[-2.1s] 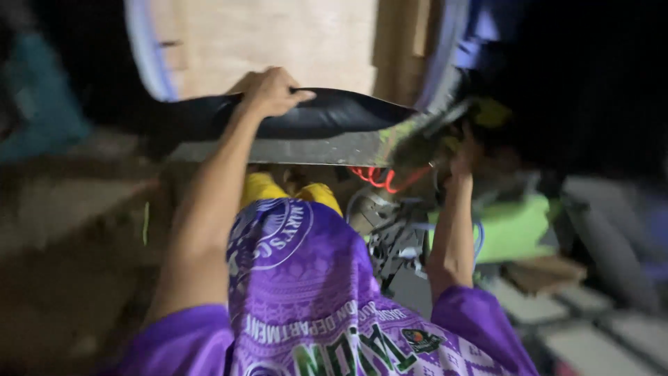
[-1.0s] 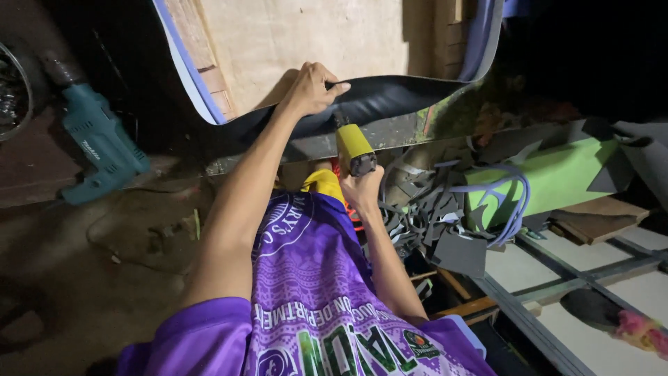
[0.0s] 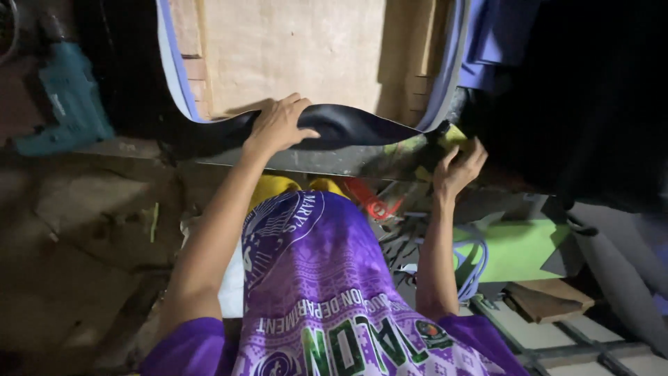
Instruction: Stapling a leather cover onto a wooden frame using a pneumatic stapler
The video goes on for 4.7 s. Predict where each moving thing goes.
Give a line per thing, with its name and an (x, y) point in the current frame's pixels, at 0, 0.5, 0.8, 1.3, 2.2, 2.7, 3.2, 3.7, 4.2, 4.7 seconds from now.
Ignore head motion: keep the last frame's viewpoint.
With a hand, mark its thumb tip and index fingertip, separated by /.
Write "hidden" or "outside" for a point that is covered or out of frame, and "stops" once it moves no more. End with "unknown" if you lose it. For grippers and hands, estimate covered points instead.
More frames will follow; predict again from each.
yellow pneumatic stapler: (450, 141) (448, 143) (448, 143) (448, 143) (448, 143) (441, 145) (308, 189) (284, 170) (300, 174) (398, 196)
black leather cover: (318, 127) (274, 142) (234, 133) (280, 141) (274, 133) (270, 135) (276, 130) (274, 129) stops
red coiled air hose: (371, 202) (386, 197) (397, 193) (397, 193) (397, 193) (373, 202) (344, 209) (309, 217) (265, 227) (307, 221)
left hand: (318, 134)/(310, 114) (266, 127)/(269, 120) (293, 143)/(303, 127) (298, 153)/(305, 127) (306, 122)/(294, 126) (302, 124)/(292, 118) (306, 120)/(297, 119) stops
right hand: (455, 148)/(473, 140) (331, 150)/(338, 137) (325, 157)/(323, 141) (312, 147)/(328, 149) (461, 166)/(474, 171) (426, 156)/(424, 161) (286, 193)/(296, 183) (266, 175)/(276, 166) (286, 181)/(289, 173) (373, 199)/(386, 199)

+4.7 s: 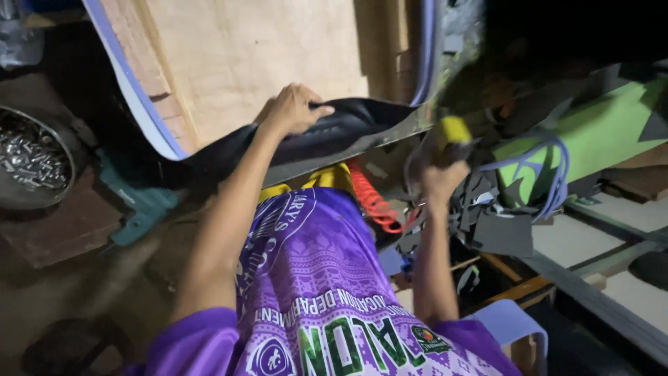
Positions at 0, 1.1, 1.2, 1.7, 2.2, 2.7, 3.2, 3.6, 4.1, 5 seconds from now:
yellow pneumatic stapler: (452, 138) (494, 44) (494, 44) (494, 44) (494, 44) (448, 147) (360, 157) (367, 150) (387, 147) (487, 43)
black leather cover: (303, 136) (283, 138) (281, 141) (292, 140) (293, 134) (302, 133) (309, 133) (310, 135) (310, 132) (291, 137)
red coiled air hose: (374, 204) (439, 143) (439, 143) (439, 143) (439, 143) (367, 175) (357, 190) (349, 203) (362, 196) hidden
left hand: (328, 109)/(323, 107) (360, 125)/(355, 101) (362, 128)/(357, 104) (352, 119)/(355, 111) (355, 97)/(351, 99) (359, 98)/(353, 99) (362, 99)/(351, 95) (362, 99)/(352, 95) (360, 96)/(351, 93) (378, 114)/(378, 99)
right hand: (427, 152)/(441, 146) (361, 120)/(376, 117) (361, 119)/(374, 115) (363, 114)/(372, 111) (468, 70)/(495, 65) (419, 147)/(438, 140) (345, 167)/(349, 157) (356, 160)/(360, 149) (373, 155)/(378, 146) (390, 112)/(396, 96)

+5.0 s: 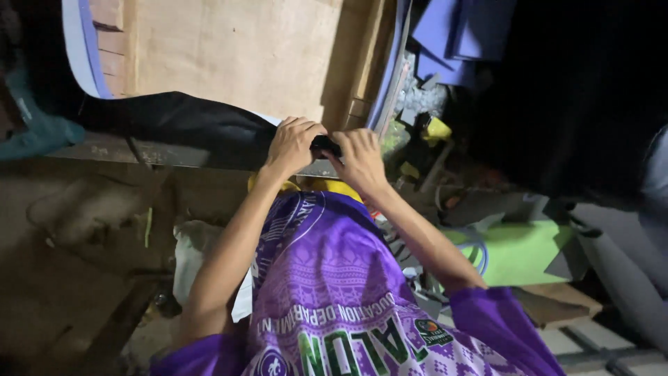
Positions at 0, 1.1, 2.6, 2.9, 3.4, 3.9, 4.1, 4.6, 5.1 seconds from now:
yellow pneumatic stapler: (431, 134) (431, 134) (338, 178) (410, 175) (424, 123) stops
black leather cover: (230, 131) (228, 128) (242, 128) (227, 121) (255, 135) (268, 128) (272, 131) (271, 126) (248, 120)
red coiled air hose: hidden (378, 192) (309, 237) (332, 223) (340, 206) (347, 190) stops
left hand: (321, 148)/(325, 135) (322, 144)/(327, 137) (338, 135)/(332, 122) (306, 124)/(297, 119) (175, 121)/(180, 116) (190, 132)/(190, 99) (186, 138)/(200, 108) (199, 121)/(194, 117) (209, 98)/(178, 106)
right hand: (330, 151)/(339, 138) (410, 147)/(412, 149) (326, 188)/(331, 182) (394, 190)/(397, 187) (351, 112)/(356, 104) (201, 135)/(203, 107) (202, 135)/(213, 130) (205, 120)/(214, 121) (416, 150)/(439, 164)

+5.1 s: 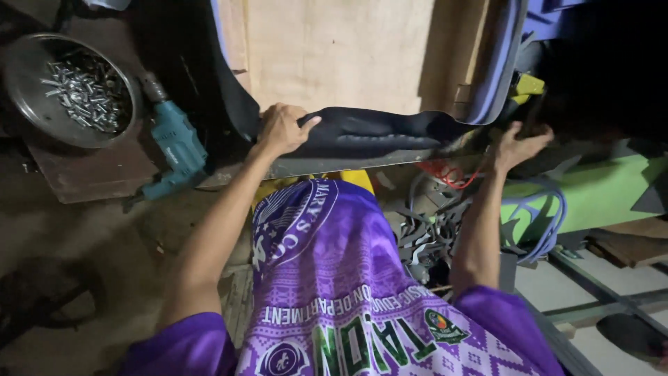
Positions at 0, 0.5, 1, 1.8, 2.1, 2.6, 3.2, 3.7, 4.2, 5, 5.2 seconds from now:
yellow pneumatic stapler: (525, 92) (520, 110) (346, 187) (317, 170) (314, 171) (497, 153) (525, 94) stops
black leather cover: (360, 131) (354, 130) (350, 132) (354, 134) (355, 133) (357, 135) (355, 137) (378, 131) (372, 132) (360, 131) (362, 133)
red coiled air hose: (447, 174) (441, 187) (327, 214) (301, 240) (302, 242) (381, 200) (435, 167) stops
left hand: (322, 117)/(296, 131) (318, 115)/(296, 120) (323, 113)/(300, 120) (325, 116)/(314, 107) (325, 115)/(313, 106) (277, 149)/(272, 133) (262, 146)/(259, 152) (270, 145)/(263, 143) (281, 146)/(274, 128) (282, 119)/(272, 128) (275, 121)/(273, 121)
right hand: (518, 121)/(546, 132) (502, 126)/(522, 116) (343, 195)/(349, 180) (303, 175)/(311, 168) (297, 178)/(311, 167) (476, 163)/(499, 158) (399, 122)/(387, 107) (275, 148)/(284, 137) (278, 132)/(285, 130) (525, 136)/(533, 137) (507, 115)/(513, 109)

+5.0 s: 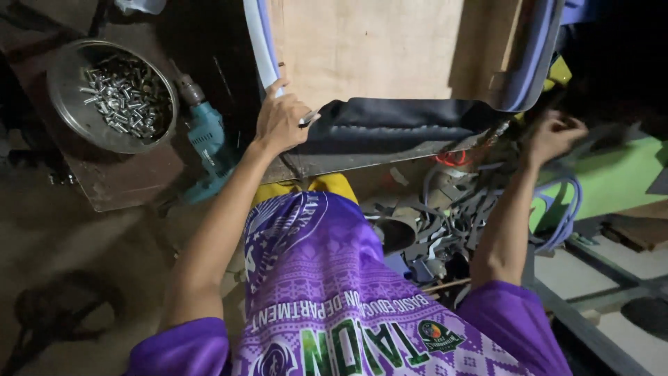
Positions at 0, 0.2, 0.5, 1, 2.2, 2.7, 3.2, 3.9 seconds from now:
yellow pneumatic stapler: (556, 75) (556, 75) (551, 81) (456, 205) (306, 164) (354, 179) (549, 112) (543, 99)
foam-padded wooden frame: (397, 50) (397, 50) (397, 50) (397, 50) (397, 50) (397, 50) (390, 21) outside
black leather cover: (397, 122) (397, 125) (396, 122) (391, 125) (388, 124) (390, 125) (380, 123) (375, 120)
red coiled air hose: (452, 159) (452, 159) (460, 157) (351, 212) (293, 231) (323, 215) (458, 184) (469, 158)
left hand: (317, 116)/(307, 125) (310, 119)/(307, 118) (307, 118)/(305, 111) (309, 113)/(308, 107) (309, 114)/(302, 108) (319, 114)/(305, 108) (321, 89)/(304, 109) (384, 168)/(357, 136)
right hand: (560, 117)/(569, 118) (535, 99)/(541, 93) (516, 93)/(557, 87) (441, 222)/(451, 209) (294, 169)/(302, 158) (333, 182)/(352, 166) (520, 125)/(556, 114) outside

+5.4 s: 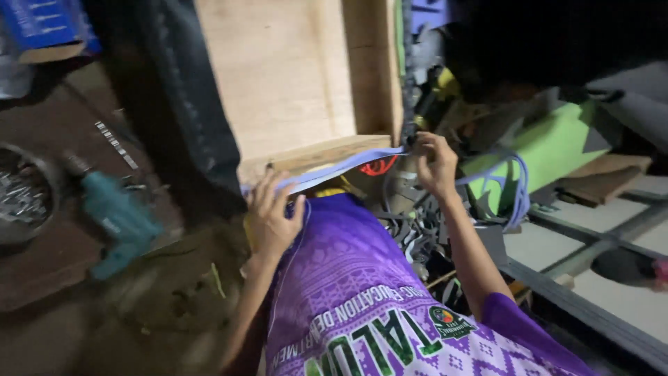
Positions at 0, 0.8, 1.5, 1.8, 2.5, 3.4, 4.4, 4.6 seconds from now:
yellow pneumatic stapler: (440, 89) (440, 89) (440, 89) (440, 89) (440, 89) (440, 89) (432, 97) (426, 103)
foam-padded wooden frame: (297, 78) (342, 73) stops
black leather cover: (193, 104) (203, 122) (197, 121) (203, 115) (213, 98) (193, 57) (189, 89) (199, 92)
red coiled air hose: (378, 165) (378, 165) (378, 165) (378, 165) (378, 165) (378, 165) (379, 178) (390, 178)
left hand: (302, 196)/(298, 184) (359, 171)/(364, 168) (362, 184)/(360, 164) (358, 182)/(358, 174) (383, 154)/(371, 154) (380, 138)/(363, 145) (388, 132)/(358, 144) (387, 132)/(356, 145)
right hand: (421, 154)/(418, 140) (393, 165)/(389, 160) (384, 169)/(391, 162) (395, 161)/(398, 157) (402, 138)/(404, 135) (393, 128)/(412, 129) (415, 109)/(443, 109) (410, 117)/(427, 120)

